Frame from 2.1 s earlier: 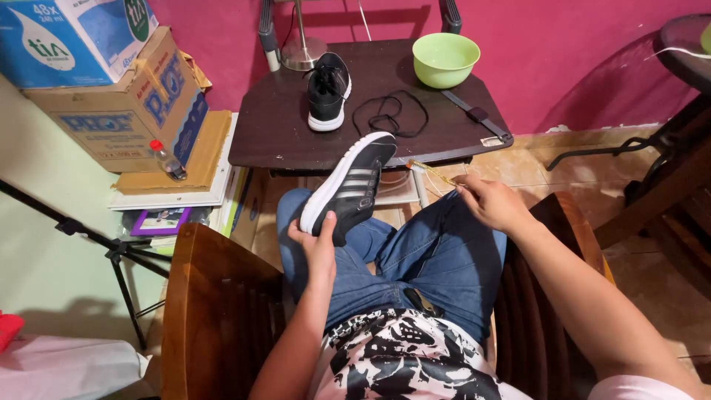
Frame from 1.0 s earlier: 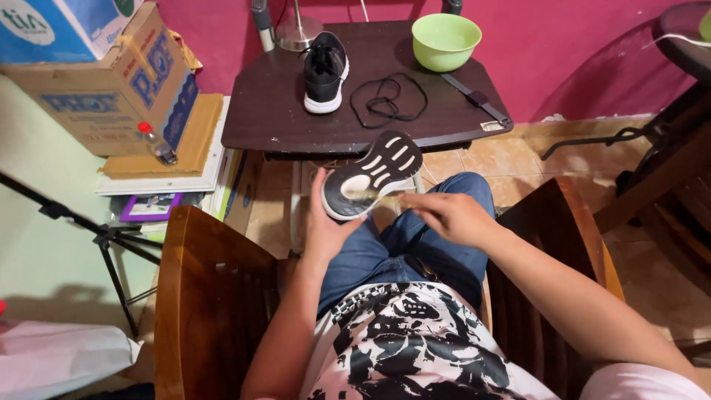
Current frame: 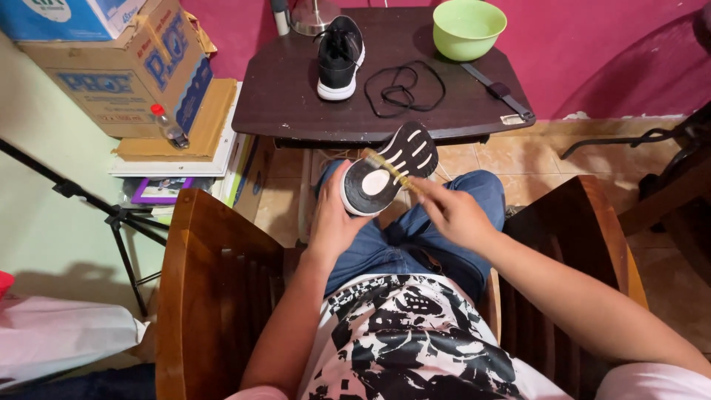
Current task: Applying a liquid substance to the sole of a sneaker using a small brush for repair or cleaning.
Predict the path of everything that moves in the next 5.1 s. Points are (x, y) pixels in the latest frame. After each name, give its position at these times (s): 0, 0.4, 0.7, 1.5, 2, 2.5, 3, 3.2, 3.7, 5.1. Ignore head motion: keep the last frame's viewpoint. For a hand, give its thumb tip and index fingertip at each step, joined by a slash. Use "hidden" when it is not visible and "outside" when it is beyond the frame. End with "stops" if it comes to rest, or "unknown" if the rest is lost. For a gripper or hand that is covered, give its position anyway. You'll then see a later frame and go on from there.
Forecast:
yellow toothbrush: (397, 174) (384, 200) (381, 197) (398, 189) (395, 183) (385, 192) (390, 192) (392, 185) (376, 200) (387, 189)
right hand: (423, 203)/(411, 180) (422, 212)/(402, 197) (421, 213)/(402, 198) (425, 207)/(410, 186) (417, 214)/(404, 191) (419, 213)/(400, 192) (419, 217)/(402, 195) (420, 212)/(405, 189) (410, 223)/(392, 203) (419, 212)/(400, 190)

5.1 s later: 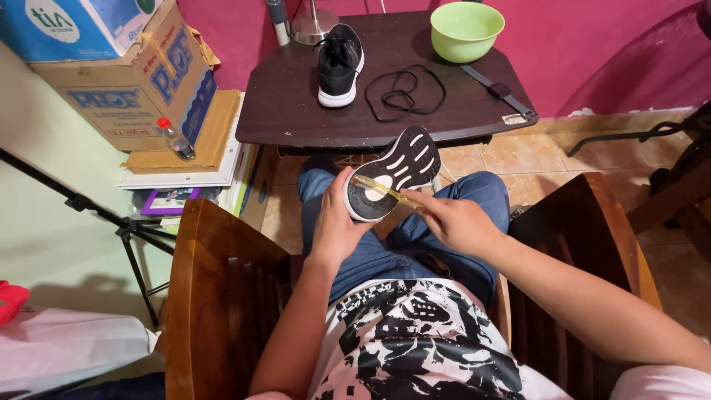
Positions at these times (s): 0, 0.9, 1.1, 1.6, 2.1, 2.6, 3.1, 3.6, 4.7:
black sneaker with white sole: (391, 174) (392, 176) (390, 175) (392, 176) (391, 176) (378, 201) (364, 160) (361, 164) (361, 166)
yellow toothbrush: (391, 192) (392, 195) (395, 190) (394, 197) (393, 200) (393, 198) (437, 144) (411, 179) (386, 201)
left hand: (381, 224)/(348, 169) (380, 226)/(351, 172) (380, 225)/(350, 172) (380, 224)/(351, 171) (374, 223)/(352, 172) (373, 232)/(362, 179) (359, 206)/(332, 156) (352, 203)/(336, 161) (363, 212)/(331, 160)
right hand: (424, 214)/(405, 193) (425, 217)/(405, 196) (427, 212)/(408, 192) (423, 211)/(404, 195) (427, 211)/(406, 195) (431, 211)/(411, 196) (455, 176)/(449, 155) (440, 196)/(427, 179) (422, 214)/(400, 195)

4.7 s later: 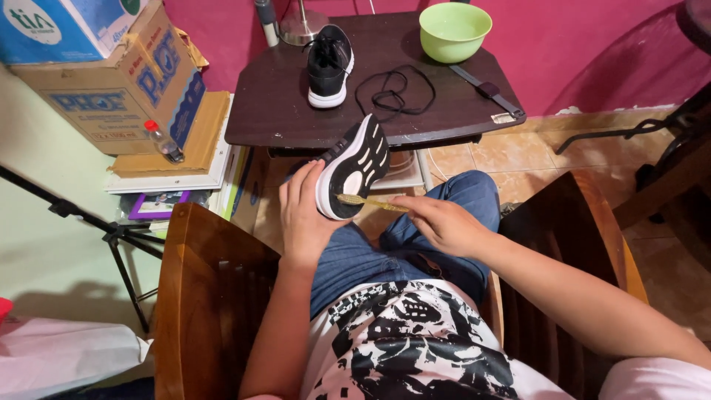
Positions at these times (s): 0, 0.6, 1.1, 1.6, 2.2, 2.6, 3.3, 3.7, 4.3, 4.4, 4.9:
black sneaker with white sole: (352, 169) (364, 177) (377, 178) (375, 177) (379, 182) (383, 188) (371, 174) (382, 184) stops
yellow toothbrush: (378, 203) (375, 215) (380, 196) (374, 202) (374, 210) (377, 197) (369, 221) (374, 217) (372, 222) (378, 199) (367, 218)
left hand: (355, 214)/(322, 164) (369, 224)/(328, 175) (374, 233)/(330, 174) (375, 238)/(326, 173) (380, 238)/(333, 174) (383, 240)/(338, 176) (373, 229)/(315, 172) (383, 239)/(334, 175) stops
right hand: (414, 216)/(392, 198) (413, 221)/(390, 208) (421, 214)/(398, 198) (422, 221)/(396, 204) (426, 224)/(400, 212) (424, 221)/(399, 203) (422, 229)/(394, 217) (423, 226)/(395, 213) (421, 226)/(395, 218) (425, 217)/(400, 200) (415, 229)/(390, 216)

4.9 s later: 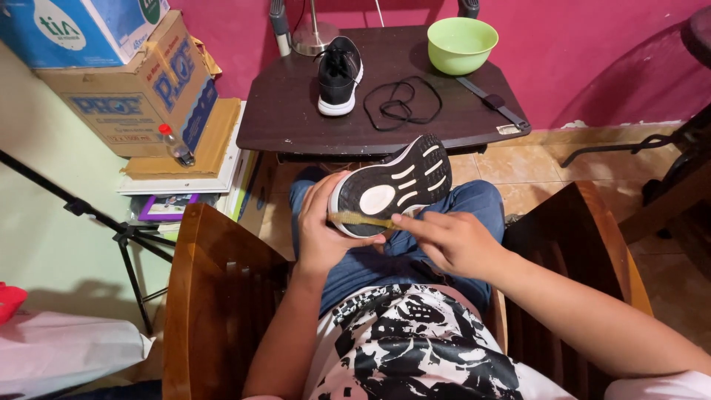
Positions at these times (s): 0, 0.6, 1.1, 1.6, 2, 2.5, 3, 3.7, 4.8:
black sneaker with white sole: (390, 187) (381, 185) (384, 190) (385, 193) (385, 188) (373, 176) (364, 166) (354, 157) (336, 149)
yellow toothbrush: (374, 221) (382, 218) (385, 200) (386, 206) (380, 218) (379, 219) (382, 217) (396, 187) (375, 224)
left hand: (386, 238)/(342, 175) (380, 234)/(332, 172) (385, 239)/(345, 174) (385, 238)/(347, 177) (383, 236)/(339, 174) (379, 227)/(321, 172) (378, 220)/(317, 174) (366, 213)/(293, 175) (357, 201)/(285, 195)
right hand: (422, 233)/(397, 219) (428, 226)/(406, 214) (429, 221)/(406, 203) (430, 221)/(405, 206) (427, 229)/(404, 215) (427, 232)/(405, 219) (428, 226)/(406, 214) (434, 213)/(417, 196) (421, 238)/(402, 227)

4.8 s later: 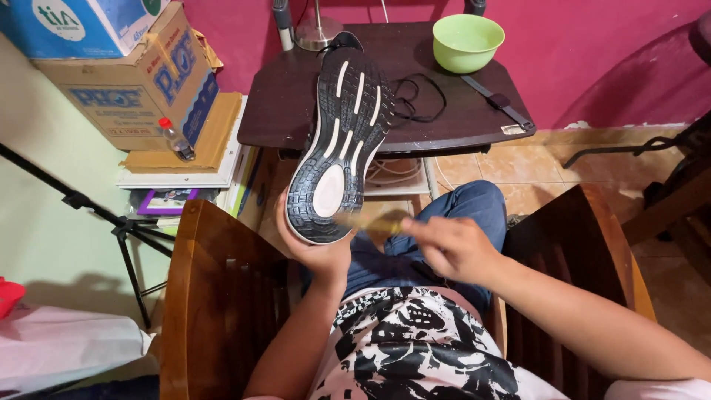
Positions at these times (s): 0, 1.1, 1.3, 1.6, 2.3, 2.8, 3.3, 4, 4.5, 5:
black sneaker with white sole: (339, 148) (338, 150) (342, 152) (354, 156) (387, 182) (386, 211) (380, 180) (364, 152) (362, 157) (364, 159)
yellow toothbrush: (378, 224) (375, 220) (378, 212) (379, 214) (400, 226) (399, 200) (410, 187) (420, 167) (408, 192) (450, 137)
left hand: (360, 201)/(287, 194) (356, 200)/(290, 190) (366, 202)/(292, 185) (373, 207)/(306, 179) (385, 233)/(345, 174) (384, 253)/(368, 184) (377, 236)/(327, 174) (352, 210)/(305, 193) (330, 227)/(298, 200) (332, 230)/(295, 204)
right hand: (423, 240)/(404, 228) (420, 238)/(399, 223) (418, 233)/(400, 219) (422, 229)/(401, 217) (442, 224)/(423, 218) (444, 208)/(421, 200) (449, 203)/(430, 190) (451, 199)/(439, 180) (440, 213)/(428, 198) (469, 179)/(462, 156)

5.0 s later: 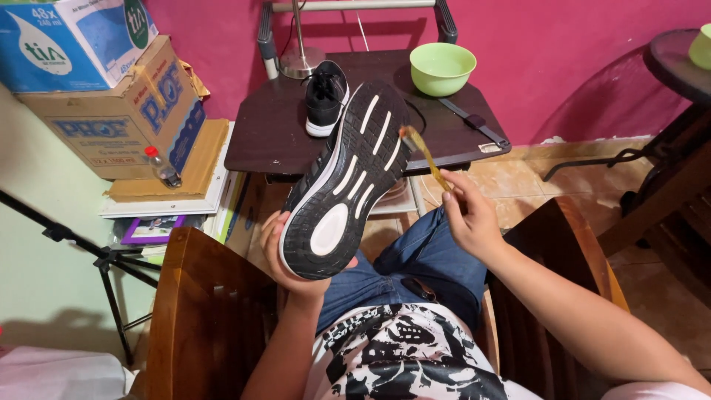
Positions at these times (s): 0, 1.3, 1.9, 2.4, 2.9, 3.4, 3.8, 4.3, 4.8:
black sneaker with white sole: (345, 181) (355, 193) (357, 190) (367, 195) (363, 198) (364, 201) (380, 213) (366, 197) (364, 196)
yellow toothbrush: (428, 157) (433, 160) (381, 227) (390, 208) (411, 183) (429, 166) (444, 150) (422, 172) (407, 178)
left hand: (316, 250)/(280, 226) (320, 273)/(284, 226) (328, 257)/(301, 221) (347, 282)/(322, 229) (342, 255)/(363, 259) (341, 258)/(358, 258) (342, 275)/(341, 251) (333, 264)/(309, 226) (335, 246)/(306, 219)
right hand: (449, 195)/(440, 174) (461, 191)/(451, 174) (424, 239)/(407, 228) (425, 230)/(411, 214) (446, 207)/(431, 190) (453, 201)/(443, 181) (460, 186)/(452, 159) (446, 203)/(437, 183) (440, 211)/(429, 192)

